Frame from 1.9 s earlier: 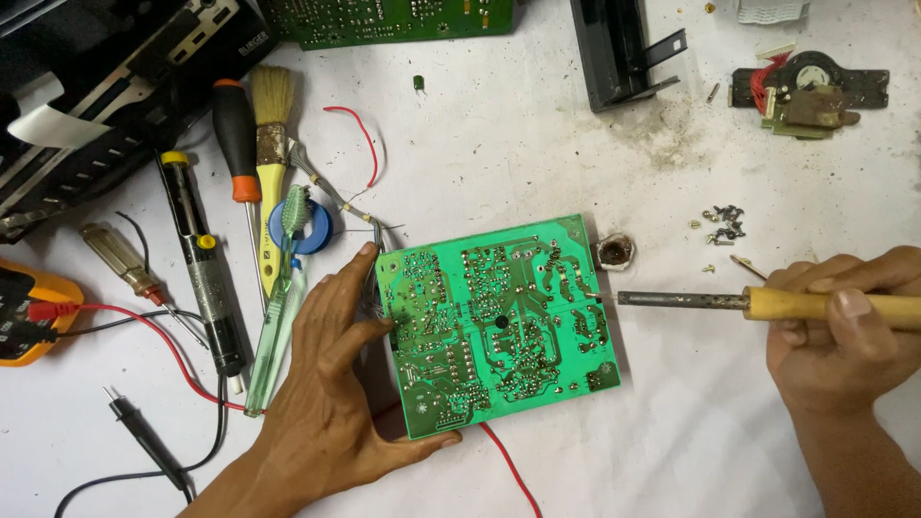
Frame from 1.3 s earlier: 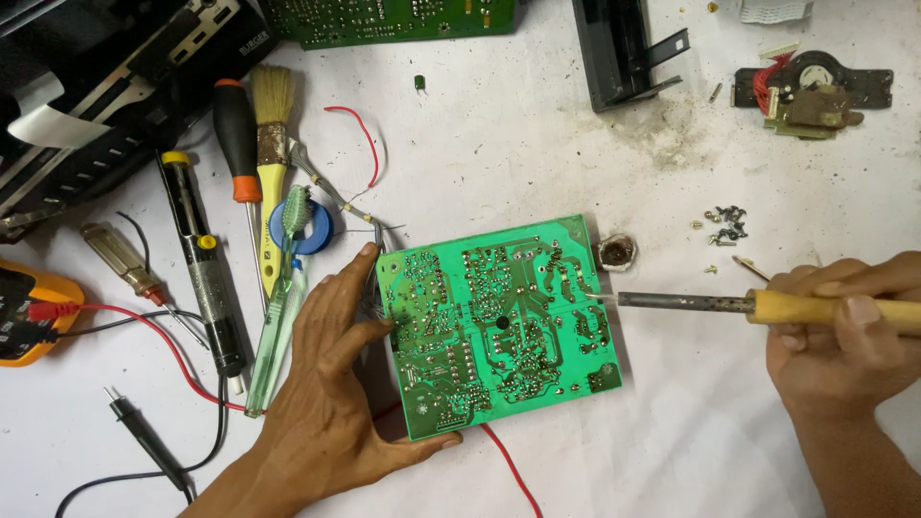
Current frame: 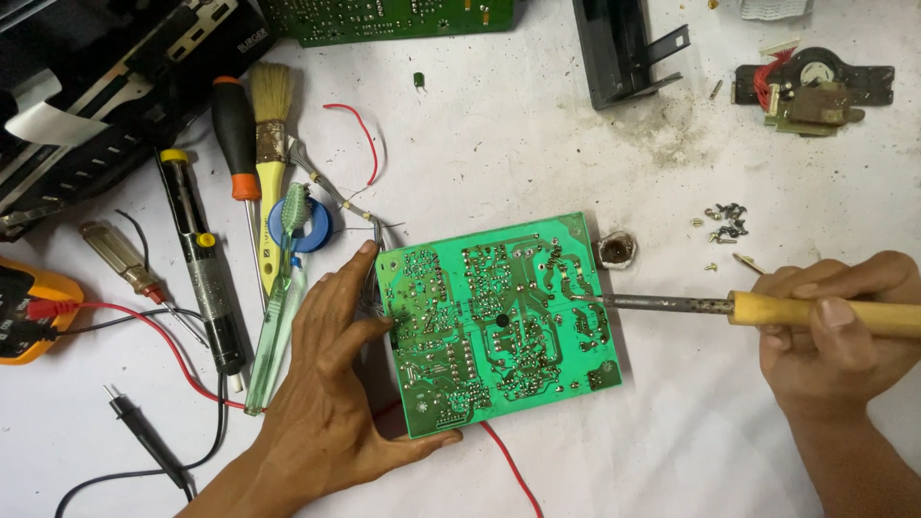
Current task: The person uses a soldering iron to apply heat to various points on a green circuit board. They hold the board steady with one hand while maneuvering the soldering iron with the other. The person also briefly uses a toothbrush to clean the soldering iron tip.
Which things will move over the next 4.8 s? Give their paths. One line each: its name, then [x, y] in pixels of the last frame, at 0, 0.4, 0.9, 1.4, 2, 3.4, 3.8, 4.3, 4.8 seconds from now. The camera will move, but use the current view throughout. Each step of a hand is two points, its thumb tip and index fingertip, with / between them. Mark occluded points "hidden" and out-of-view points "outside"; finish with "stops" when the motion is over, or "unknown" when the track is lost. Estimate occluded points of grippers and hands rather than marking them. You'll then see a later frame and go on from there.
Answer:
soldering iron with wooden handle: [755, 308] [755, 296] [748, 298] [748, 298] [748, 301] [779, 294] [787, 291] [750, 260] [736, 266]
bright green circuit board: [499, 322] [500, 322] [501, 321] [501, 321] [501, 320] [501, 325] [496, 299] [497, 234] [484, 220]
left hand: [458, 438]/[390, 323] [459, 435]/[390, 324] [459, 438]/[389, 323] [460, 436]/[391, 321] [460, 436]/[391, 322] [461, 433]/[412, 300] [469, 403]/[409, 258] [466, 344]/[405, 196] [454, 328]/[384, 182]
right hand: [817, 297]/[812, 303] [818, 287]/[810, 295] [811, 290]/[802, 292] [808, 292]/[804, 294] [808, 293]/[804, 297] [849, 285]/[839, 291] [859, 281]/[852, 288] [814, 256]/[803, 262] [796, 264]/[798, 268]

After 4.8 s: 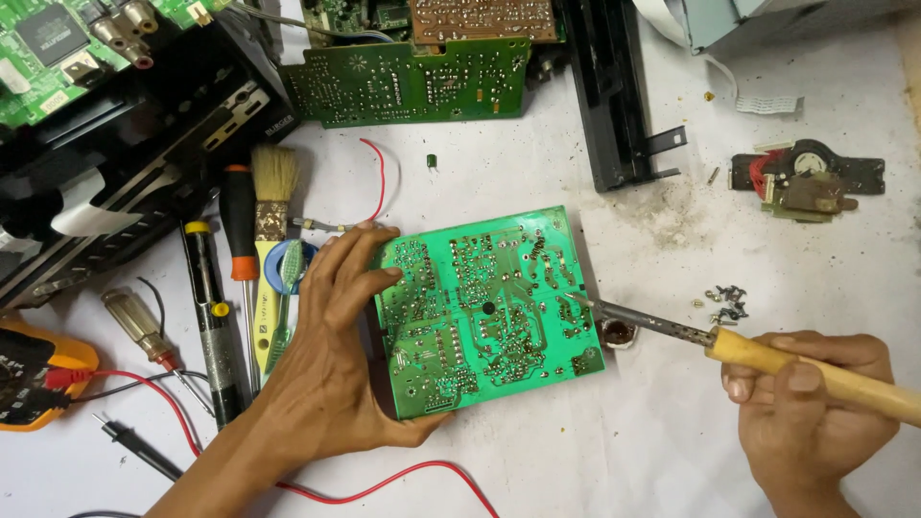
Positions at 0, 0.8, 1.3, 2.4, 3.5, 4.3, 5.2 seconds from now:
soldering iron with wooden handle: [735, 348] [727, 346] [730, 350] [745, 346] [760, 347] [768, 349] [767, 355]
right hand: [794, 354]/[796, 355] [785, 356]/[788, 354] [784, 360]/[790, 357] [803, 355]/[803, 352] [822, 355]/[817, 358] [828, 356]/[826, 361] [821, 351]/[817, 360]

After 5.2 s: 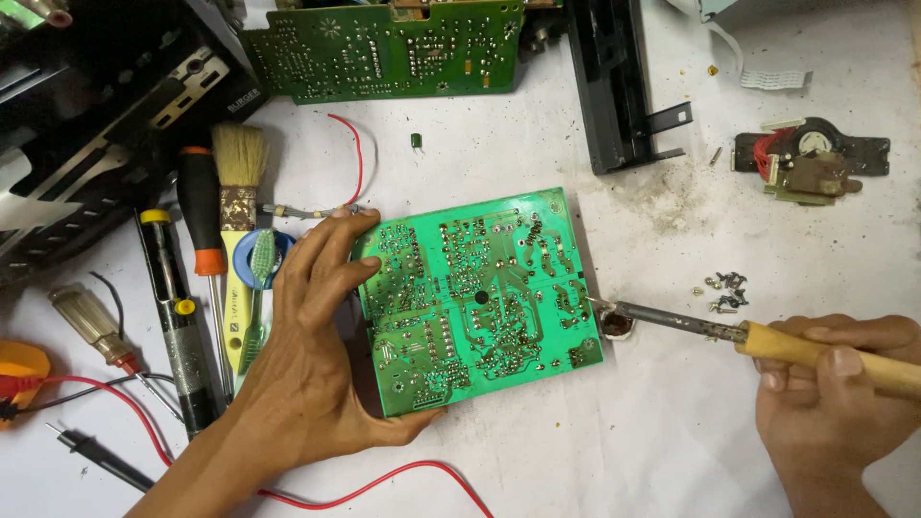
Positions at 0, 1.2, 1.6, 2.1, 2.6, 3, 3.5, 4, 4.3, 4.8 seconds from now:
soldering iron with wooden handle: [766, 342] [762, 347] [760, 346] [782, 354] [771, 358] [769, 360] [811, 322] [823, 294] [790, 338] [787, 348]
left hand: [448, 405]/[373, 269] [448, 405]/[373, 267] [447, 402]/[373, 269] [445, 406]/[373, 266] [446, 404]/[372, 268] [447, 405]/[373, 269] [469, 433]/[435, 318] [447, 404]/[448, 399] [457, 406]/[442, 403] [440, 412]/[449, 408]
right hand: [822, 339]/[817, 348] [814, 342]/[818, 355] [821, 346]/[818, 355] [847, 357]/[839, 372] [834, 354]/[829, 368] [829, 363]/[829, 369] outside/[867, 332] [890, 294]/[885, 315] [849, 359]/[856, 348] [852, 335]/[857, 358]

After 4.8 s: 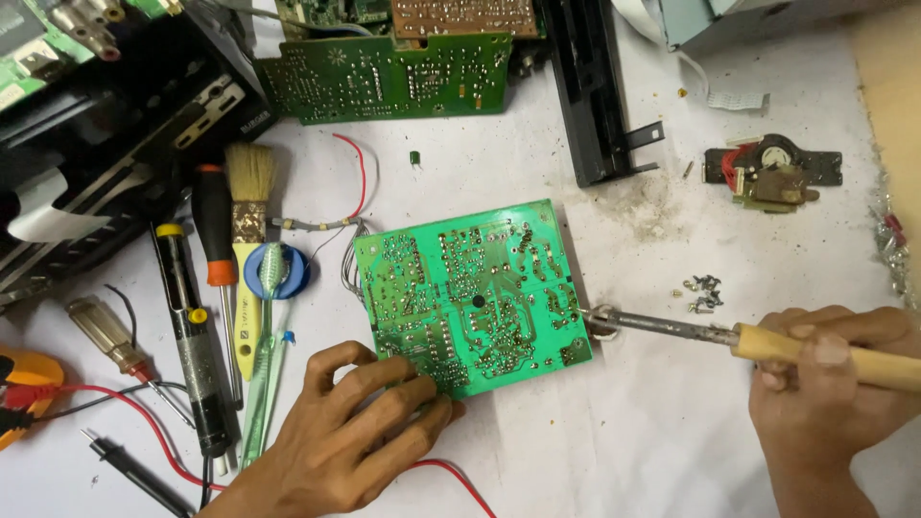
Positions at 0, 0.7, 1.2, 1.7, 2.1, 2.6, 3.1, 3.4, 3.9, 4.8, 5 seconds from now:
soldering iron with wooden handle: [757, 344] [742, 328] [742, 333] [744, 336] [741, 338] [742, 344] [749, 337] [743, 334] [741, 335] [737, 328] [735, 329]
left hand: [442, 409]/[450, 405] [434, 418]/[442, 414] [434, 420]/[436, 422] stops
right hand: [812, 329]/[818, 350] [791, 315]/[792, 332] [787, 312]/[798, 335] [792, 317]/[794, 339] [788, 322]/[792, 343] [791, 331]/[793, 350] [801, 320]/[800, 340] [792, 323]/[793, 337] [788, 323]/[791, 338] [783, 321]/[784, 329] [780, 315]/[788, 331]

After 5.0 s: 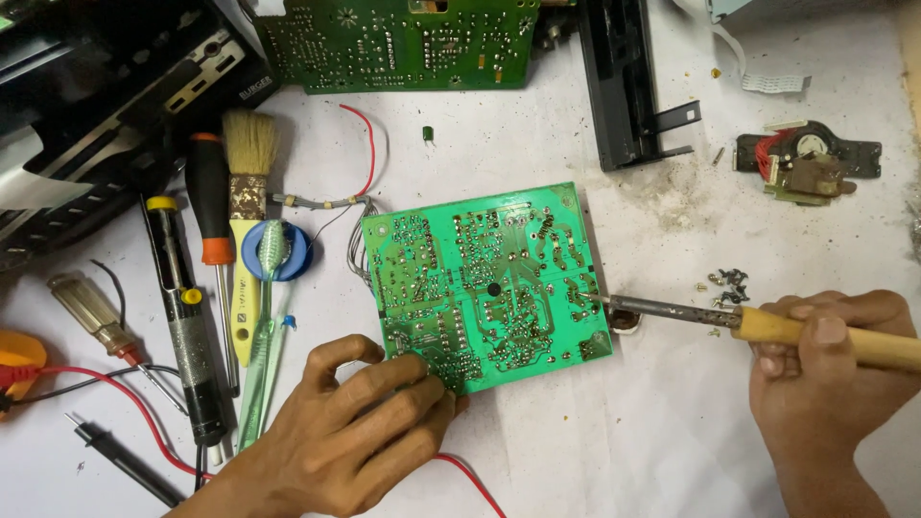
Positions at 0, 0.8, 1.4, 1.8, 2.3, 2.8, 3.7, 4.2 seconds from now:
soldering iron with wooden handle: [760, 327] [761, 328] [758, 324] [757, 325] [756, 330] [753, 358] [749, 371] [748, 372]
right hand: [811, 314]/[819, 330] [813, 322]/[814, 332] [804, 312]/[813, 333] [805, 310]/[812, 332] [803, 323]/[807, 338] [795, 362]/[796, 387] [779, 386]/[771, 426] [794, 386]/[778, 419]

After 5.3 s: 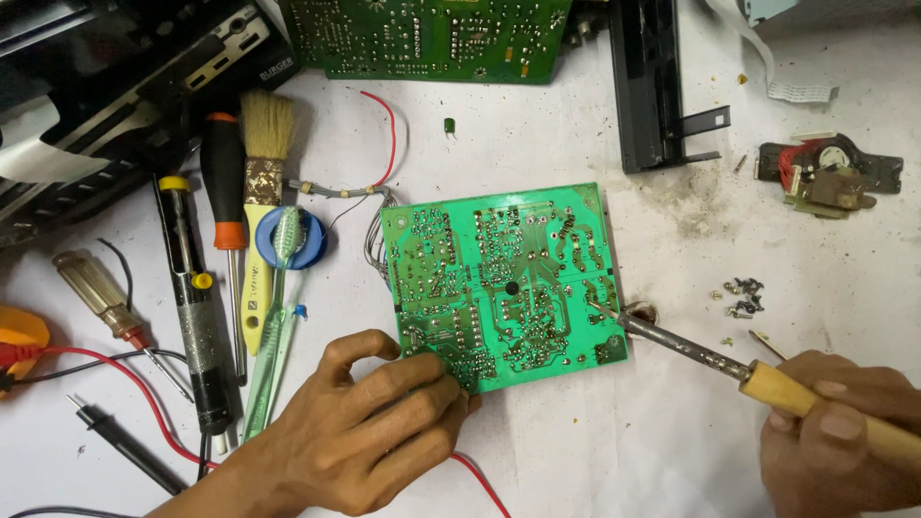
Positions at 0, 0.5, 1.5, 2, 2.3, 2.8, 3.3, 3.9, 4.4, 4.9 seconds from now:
soldering iron with wooden handle: [767, 384] [794, 386] [778, 383] [802, 380] [786, 376] [780, 379] [812, 383] [791, 377] [806, 383] [796, 383]
right hand: [811, 388]/[820, 406] [868, 371]/[850, 434] [833, 378]/[842, 415] [847, 370]/[840, 414] [845, 382]/[854, 411] [848, 375]/[847, 405] [867, 376]/[872, 393] [860, 366]/[858, 386] [878, 375]/[871, 395] [862, 376]/[863, 393]

